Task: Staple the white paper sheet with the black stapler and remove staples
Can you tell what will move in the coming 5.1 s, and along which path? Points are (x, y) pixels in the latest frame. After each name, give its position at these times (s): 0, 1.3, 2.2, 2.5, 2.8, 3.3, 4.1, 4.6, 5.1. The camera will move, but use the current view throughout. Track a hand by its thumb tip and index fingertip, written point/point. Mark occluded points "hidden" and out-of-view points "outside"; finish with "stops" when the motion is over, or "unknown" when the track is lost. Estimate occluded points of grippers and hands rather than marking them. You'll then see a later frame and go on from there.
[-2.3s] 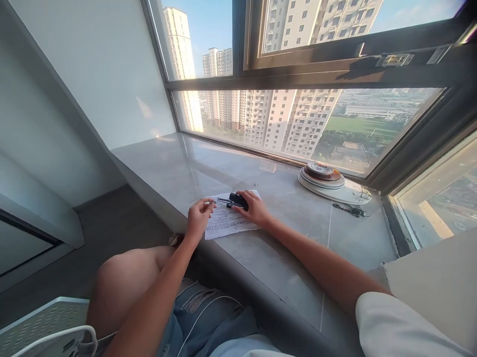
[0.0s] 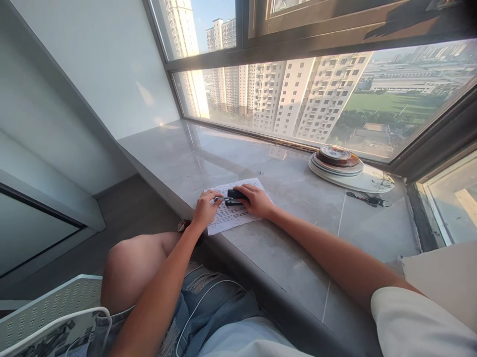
black stapler: (236, 197) (236, 198) (253, 195) (253, 195) (253, 195) (253, 195) (253, 195) (242, 196) (239, 194)
white paper sheet with writing: (235, 207) (235, 207) (235, 207) (235, 207) (199, 218) (199, 217) (235, 201) stops
left hand: (221, 199)/(224, 198) (223, 208)/(225, 194) (201, 196)/(204, 194) (192, 191)/(193, 189) (181, 190)/(182, 187) (191, 194)/(195, 192) (218, 202)/(216, 192) (213, 201)/(213, 191) (214, 200)/(214, 192)
right hand: (239, 199)/(232, 190) (239, 199)/(231, 190) (263, 176)/(261, 174) (252, 180)/(252, 173) (218, 184)/(220, 177) (236, 183)/(238, 173) (259, 171)/(257, 174) (248, 184)/(245, 188) (244, 184)/(247, 192)

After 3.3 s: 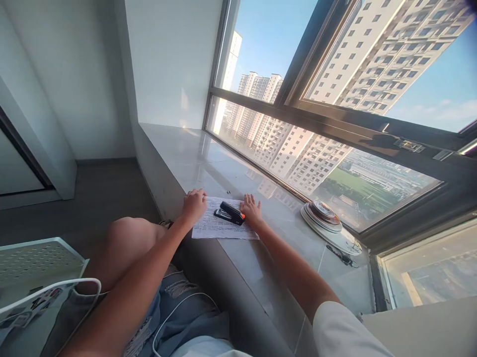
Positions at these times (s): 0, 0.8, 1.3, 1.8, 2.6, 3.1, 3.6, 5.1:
black stapler: (230, 213) (230, 213) (256, 213) (255, 211) (256, 211) (256, 210) (256, 210) (278, 203)
white paper sheet with writing: (224, 218) (244, 217) stops
left hand: (204, 197)/(207, 196) (223, 213)/(222, 204) (219, 210)/(220, 202) (220, 210)/(221, 203) (220, 210)/(220, 204) (220, 210)/(220, 204) (220, 210)/(220, 204) (214, 205)/(214, 198)
right hand: (242, 203)/(244, 195) (266, 200)/(263, 201) (258, 207)/(251, 210) (254, 206)/(252, 214) (252, 205)/(254, 214) (252, 205)/(255, 214) (252, 205)/(256, 214) (276, 200)/(272, 199)

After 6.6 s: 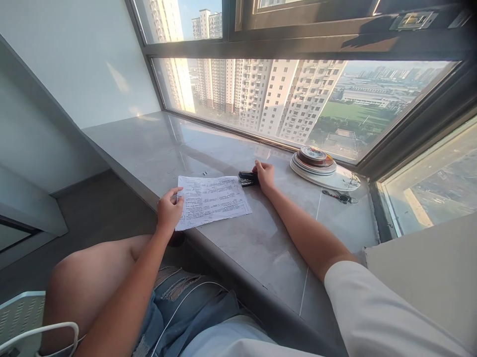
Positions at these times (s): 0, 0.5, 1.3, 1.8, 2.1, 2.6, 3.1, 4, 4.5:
black stapler: (249, 178) (243, 178) (241, 179) (240, 179) (239, 180) (246, 174) (252, 172) (242, 167) (213, 194)
white paper sheet with writing: (212, 200) (210, 201) (202, 205) (200, 206) (199, 207) (199, 204) (205, 202) (209, 203) (202, 208)
left hand: (183, 198)/(183, 189) (184, 198)/(186, 190) (183, 199)/(186, 191) (183, 200)/(186, 191) (183, 199)/(185, 191) (183, 199)/(185, 191) (185, 199)/(187, 191) (206, 207)/(210, 199) (203, 201)/(206, 191)
right hand: (256, 159)/(254, 172) (242, 167)/(247, 178) (240, 171)/(242, 181) (239, 172)/(242, 182) (237, 173)/(242, 184) (248, 165)/(248, 176) (257, 161)/(256, 173) (238, 167)/(239, 162) (211, 187)/(212, 187)

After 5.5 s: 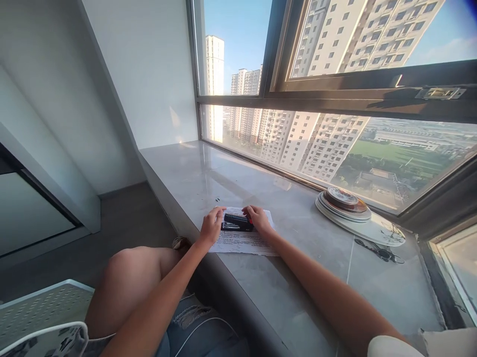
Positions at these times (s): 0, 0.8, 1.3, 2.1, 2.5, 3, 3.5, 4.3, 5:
short silver staple strip: hidden hidden hidden hidden hidden (265, 205) (217, 201) stops
left hand: (220, 209)/(226, 208) (205, 207)/(218, 209) (210, 213)/(215, 208) (236, 217)/(235, 211) (241, 224)/(239, 215) (213, 202)/(219, 202) (214, 200)/(217, 202) (224, 217)/(227, 216) (225, 217)/(230, 216)
right hand: (248, 206)/(242, 213) (236, 227)/(233, 219) (240, 226)/(228, 222) (235, 224)/(229, 218) (237, 222)/(231, 220) (264, 204)/(266, 206) (268, 199)/(267, 203) (243, 226)/(239, 216) (243, 225)/(239, 216)

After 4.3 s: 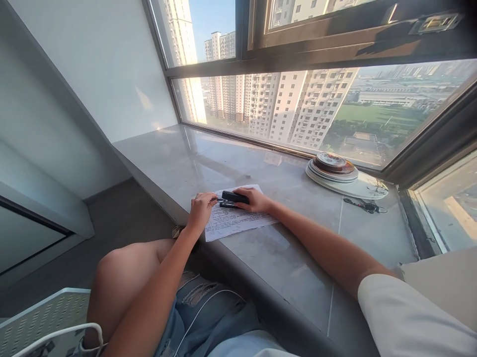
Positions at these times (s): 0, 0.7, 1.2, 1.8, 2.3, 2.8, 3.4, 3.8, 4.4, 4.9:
black stapler: (234, 200) (234, 200) (233, 200) (245, 197) (242, 198) (242, 198) (242, 198) (232, 201) (269, 175) (266, 179)
white paper sheet with writing: (237, 213) (237, 213) (237, 213) (237, 213) (237, 213) (208, 222) (236, 209) (236, 211) (234, 208) (233, 209)
left hand: (215, 200)/(219, 198) (217, 201)/(221, 198) (219, 209)/(219, 194) (194, 192)/(197, 188) (170, 188)/(172, 185) (173, 199)/(176, 197) (193, 205)/(192, 200) (224, 208)/(219, 199) (221, 209)/(215, 196) (221, 209)/(218, 199)
right hand: (236, 205)/(231, 197) (236, 205)/(231, 197) (236, 205)/(232, 198) (250, 192)/(244, 188) (239, 185)/(235, 178) (208, 192)/(203, 185) (238, 185)/(235, 176) (234, 197)/(230, 188) (272, 178)/(271, 171) (271, 179)/(265, 172)

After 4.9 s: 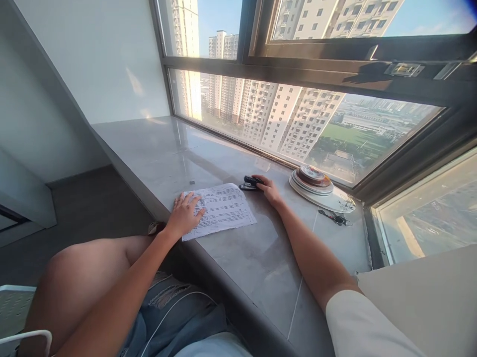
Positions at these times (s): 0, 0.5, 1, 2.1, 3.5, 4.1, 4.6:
black stapler: (251, 183) (250, 185) (248, 187) (245, 190) (244, 189) (261, 177) (218, 204)
right hand: (256, 184)/(251, 177) (255, 187)/(248, 180) (247, 180)/(244, 184) (243, 185)/(239, 185) (240, 188)/(237, 190) (262, 179)/(263, 173) (216, 207)/(215, 198)

